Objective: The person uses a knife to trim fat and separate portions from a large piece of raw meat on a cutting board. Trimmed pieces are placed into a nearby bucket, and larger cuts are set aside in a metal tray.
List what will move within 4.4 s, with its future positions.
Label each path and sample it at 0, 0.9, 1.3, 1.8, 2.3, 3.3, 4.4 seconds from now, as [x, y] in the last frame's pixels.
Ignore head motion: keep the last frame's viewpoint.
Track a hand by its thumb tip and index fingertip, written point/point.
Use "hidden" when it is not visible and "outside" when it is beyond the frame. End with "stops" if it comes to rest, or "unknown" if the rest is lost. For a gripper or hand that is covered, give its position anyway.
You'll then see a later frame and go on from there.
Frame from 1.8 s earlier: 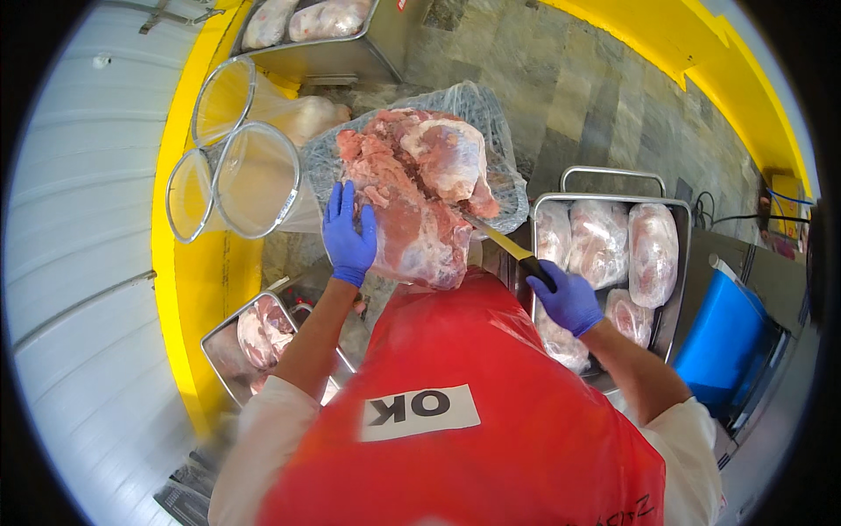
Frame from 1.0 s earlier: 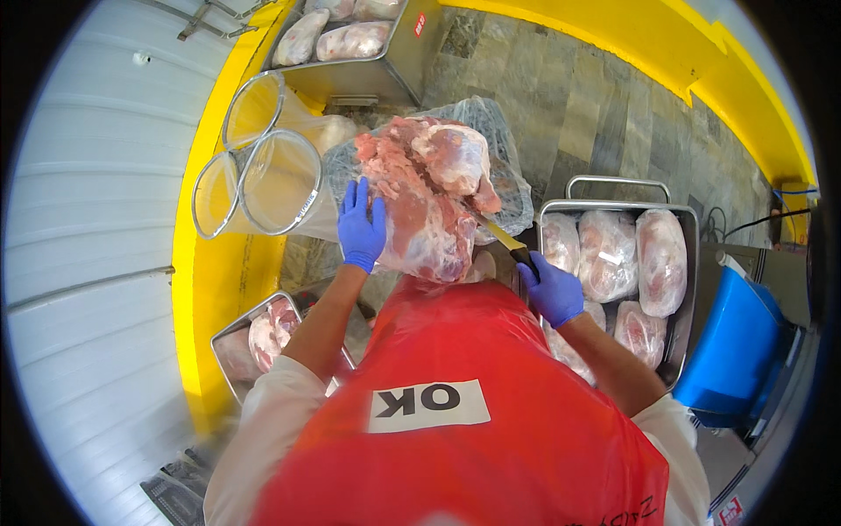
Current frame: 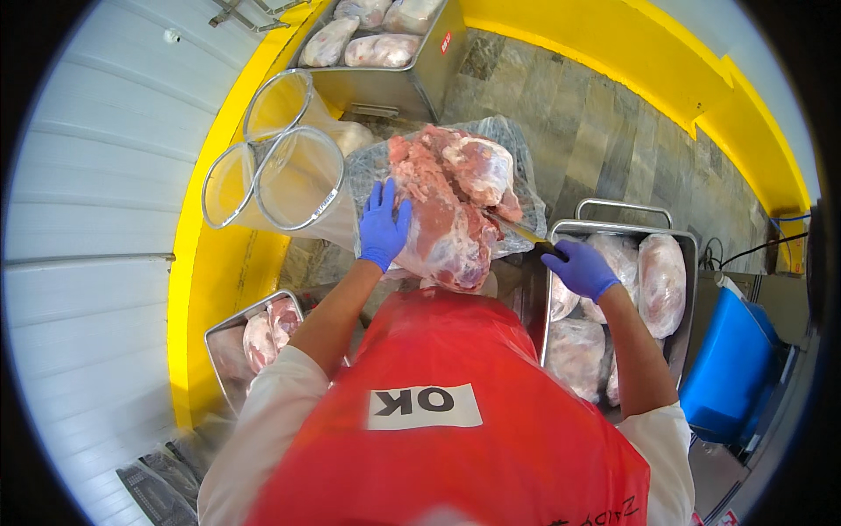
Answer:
black-handled knife: [530, 237] [505, 247] [509, 250] [501, 243] stops
left hand: [405, 205]/[388, 181] [401, 203]/[384, 178] [401, 203]/[385, 178] [402, 201]/[384, 177] [409, 199]/[391, 171] [450, 193]/[447, 190] [434, 200]/[432, 193]
right hand: [543, 258]/[556, 258] [507, 267]/[518, 266] [513, 286]/[516, 287] [506, 266]/[513, 257] [503, 259]/[511, 254] [515, 273]/[524, 263] [528, 279]/[533, 271]

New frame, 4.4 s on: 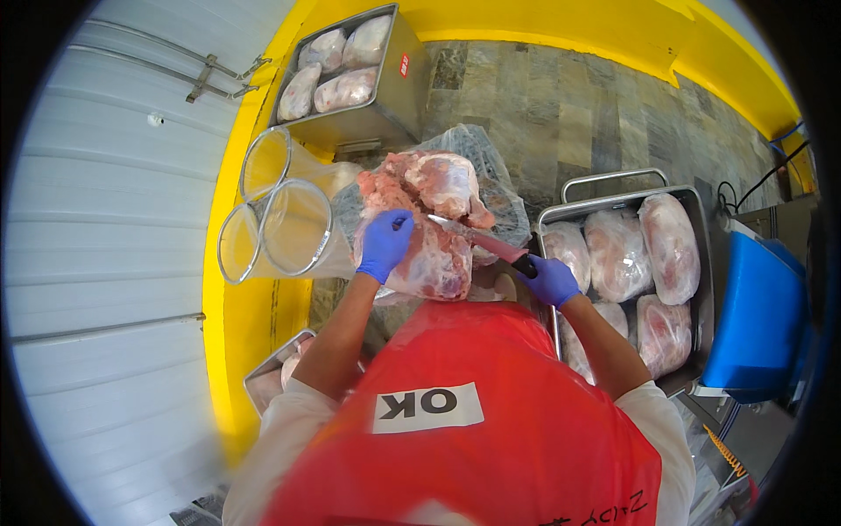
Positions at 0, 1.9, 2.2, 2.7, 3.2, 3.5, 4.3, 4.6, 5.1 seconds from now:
black-handled knife: [489, 242] [505, 245] [493, 256] [517, 233] [498, 254] [500, 246] [490, 247] [533, 245] [529, 267]
left hand: [410, 222]/[408, 216] [365, 224]/[364, 220] [362, 225]/[364, 222] [364, 224]/[364, 222] [365, 223]/[365, 220] [362, 223]/[363, 220] [374, 215]/[373, 210] [431, 220]/[425, 219] [434, 217]/[419, 209]
right hand: [520, 276]/[525, 267] [519, 266]/[534, 259] [499, 281]/[514, 274] [542, 247]/[556, 245] [504, 276]/[514, 265] [519, 273]/[528, 257] [513, 268]/[522, 265] [536, 259]/[545, 265] [536, 289]/[545, 290]

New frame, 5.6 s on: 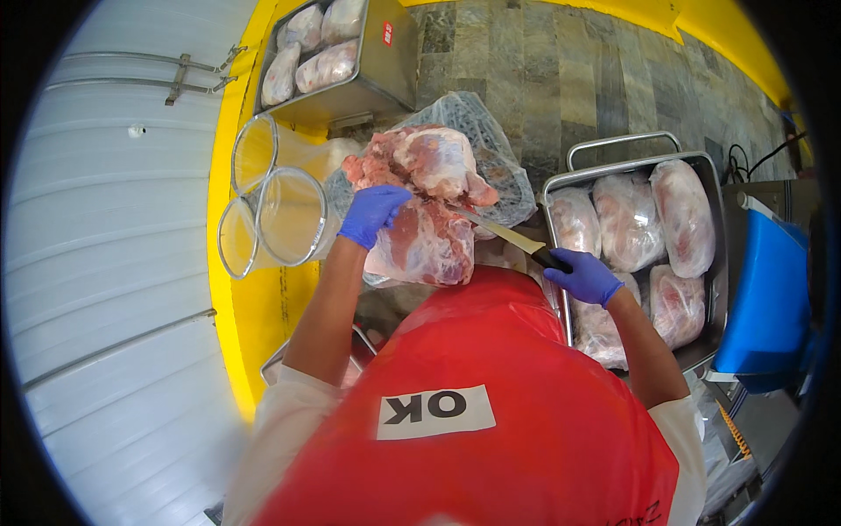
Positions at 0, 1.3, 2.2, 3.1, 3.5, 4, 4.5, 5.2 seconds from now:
large piece of raw meat: [419, 201] [439, 201] [424, 204] [424, 204] [424, 204] [421, 205] stops
left hand: [405, 193]/[405, 200] [363, 210]/[363, 209] [384, 195]/[379, 191] [263, 214]/[252, 207] [306, 206]/[294, 197] [426, 191]/[415, 180] [259, 207]/[249, 206] [287, 273]/[268, 273]
right hand: [546, 271]/[550, 258] [526, 260]/[540, 244] [529, 271]/[543, 253] [547, 278]/[555, 266] [521, 249]/[530, 243] [524, 260]/[532, 252] [549, 278]/[558, 267] [529, 278]/[539, 269]

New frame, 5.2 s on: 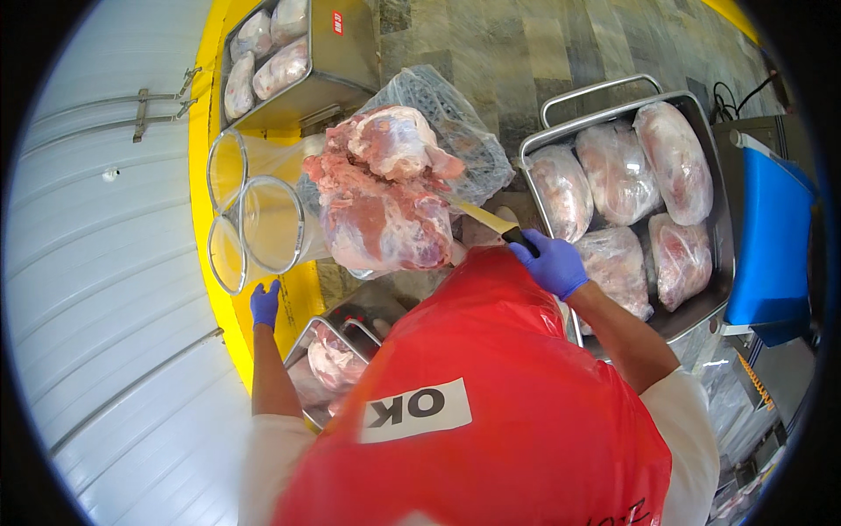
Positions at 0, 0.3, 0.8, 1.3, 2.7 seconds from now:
black-handled knife: [493, 222] [490, 217] [483, 225] [459, 226] [472, 228]
left hand: [277, 281]/[260, 284] [299, 221]/[291, 219] [329, 197]/[316, 190] [321, 200]/[310, 191] [327, 203]/[317, 195]
right hand: [514, 248]/[525, 236] [514, 242]/[525, 231] [500, 254]/[513, 240] [477, 261]/[480, 249] [504, 268]/[501, 266]

